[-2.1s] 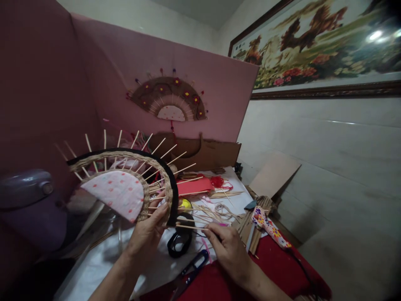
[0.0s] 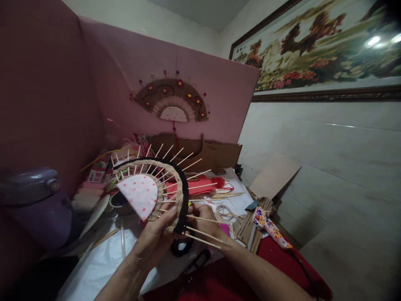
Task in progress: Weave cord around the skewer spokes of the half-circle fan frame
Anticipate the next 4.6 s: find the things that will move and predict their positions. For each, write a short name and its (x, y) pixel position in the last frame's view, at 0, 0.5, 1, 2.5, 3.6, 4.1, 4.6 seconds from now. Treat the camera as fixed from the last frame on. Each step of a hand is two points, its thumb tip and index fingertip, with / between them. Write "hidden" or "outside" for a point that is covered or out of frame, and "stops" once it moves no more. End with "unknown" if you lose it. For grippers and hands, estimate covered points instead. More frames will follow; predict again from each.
coil of black cord: hidden (181, 244) (182, 243) (195, 251) hidden hidden (200, 252)

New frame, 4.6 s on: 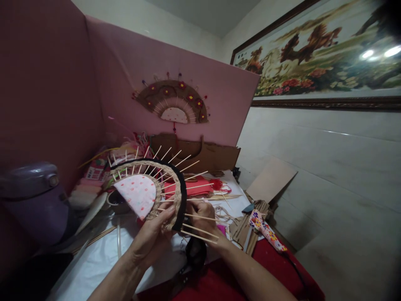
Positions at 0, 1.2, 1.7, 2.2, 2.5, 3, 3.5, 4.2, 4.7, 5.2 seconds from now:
half-circle woven fan frame with skewer spokes: (149, 187) (141, 183) (146, 184) (146, 183) (145, 185) (155, 188) (145, 185) (142, 168) (144, 170) (150, 176)
left hand: (178, 208)/(180, 198) (174, 205)/(174, 193) (177, 207)/(179, 194) (178, 207)/(178, 195) (175, 206)/(178, 196) (181, 211)/(184, 199) (174, 206)/(176, 195) (189, 190)/(182, 176) (191, 189)/(183, 175) (182, 197)/(178, 183)
right hand: (186, 203)/(182, 206) (217, 207)/(217, 217) (209, 194)/(207, 199) (213, 201)/(211, 200) (211, 208)/(209, 210) (192, 199)/(190, 204) (195, 204)/(193, 205) (196, 210)/(193, 208) (197, 211)/(191, 211) (212, 197)/(205, 194)

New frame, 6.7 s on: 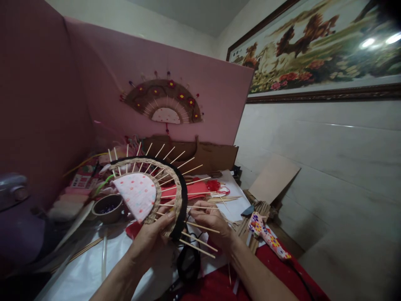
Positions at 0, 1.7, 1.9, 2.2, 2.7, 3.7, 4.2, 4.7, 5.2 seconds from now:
half-circle woven fan frame with skewer spokes: (149, 186) (160, 193) (161, 193) (155, 192) (158, 185) (145, 196) (141, 193) (142, 191) (151, 199)
coil of black cord: (189, 264) (189, 265) (189, 267) (188, 265) (188, 264) (188, 264) (187, 263) (189, 261) (197, 256)
left hand: (179, 212)/(181, 198) (185, 218)/(187, 200) (186, 218)/(187, 199) (183, 214)/(184, 197) (163, 211)/(177, 199) (149, 206)/(150, 203) (144, 204)/(147, 201) (146, 205)/(148, 199) (148, 208)/(149, 203)
right hand: (191, 213)/(194, 216) (193, 220)/(196, 223) (193, 217)/(195, 223) (190, 213)/(186, 218) (199, 207)/(195, 208) (189, 215)/(190, 218) (202, 205)/(204, 209) (205, 206)/(204, 206) (206, 203)/(206, 205)

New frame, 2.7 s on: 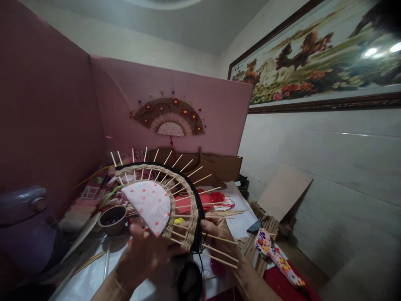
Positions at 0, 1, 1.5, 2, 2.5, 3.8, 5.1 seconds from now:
half-circle woven fan frame with skewer spokes: (162, 197) (150, 207) (146, 205) (146, 203) (155, 211) hidden (164, 224)
coil of black cord: (190, 283) (190, 283) (189, 281) (191, 280) (199, 274) (201, 270) (207, 261)
left hand: (165, 224)/(180, 212) (152, 218)/(154, 215) (148, 216)/(151, 213) (149, 217)/(152, 211) (151, 220)/(153, 215) unknown
right hand: (201, 221)/(197, 221) (192, 229)/(193, 232) (205, 218)/(206, 222) (207, 219)/(207, 219) (208, 216)/(209, 219) (207, 213)/(206, 214) (198, 222)/(202, 224)

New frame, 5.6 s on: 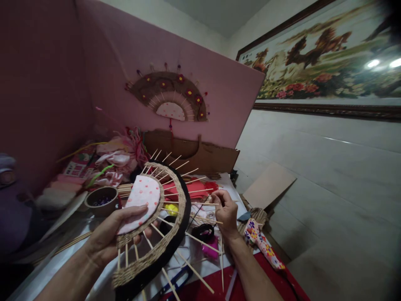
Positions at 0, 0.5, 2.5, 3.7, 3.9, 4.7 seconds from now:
half-circle woven fan frame with skewer spokes: (158, 211) (159, 213) (183, 174) (192, 205) (187, 208) (187, 211)
coil of black cord: (204, 233) (207, 227) hidden hidden hidden (172, 231)
right hand: (213, 195)/(213, 197) (216, 192)/(215, 194) (188, 217)/(184, 224) (206, 205)/(197, 203) (202, 210)/(191, 209) (200, 206)/(194, 206)

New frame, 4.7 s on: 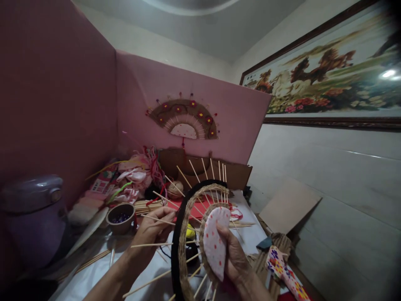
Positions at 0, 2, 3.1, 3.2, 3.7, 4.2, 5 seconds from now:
half-circle woven fan frame with skewer spokes: (203, 232) (222, 217) (222, 218) (222, 219) (220, 221) (226, 215) (227, 214)
coil of black cord: (190, 255) (204, 249) hidden hidden hidden (178, 252) (176, 270)
left hand: (176, 213)/(175, 219) (164, 214)/(167, 207) (180, 227)/(182, 233) (178, 219)/(181, 230) unknown
right hand: (217, 227)/(210, 227) (234, 213)/(229, 211) (234, 213)/(229, 211) unknown

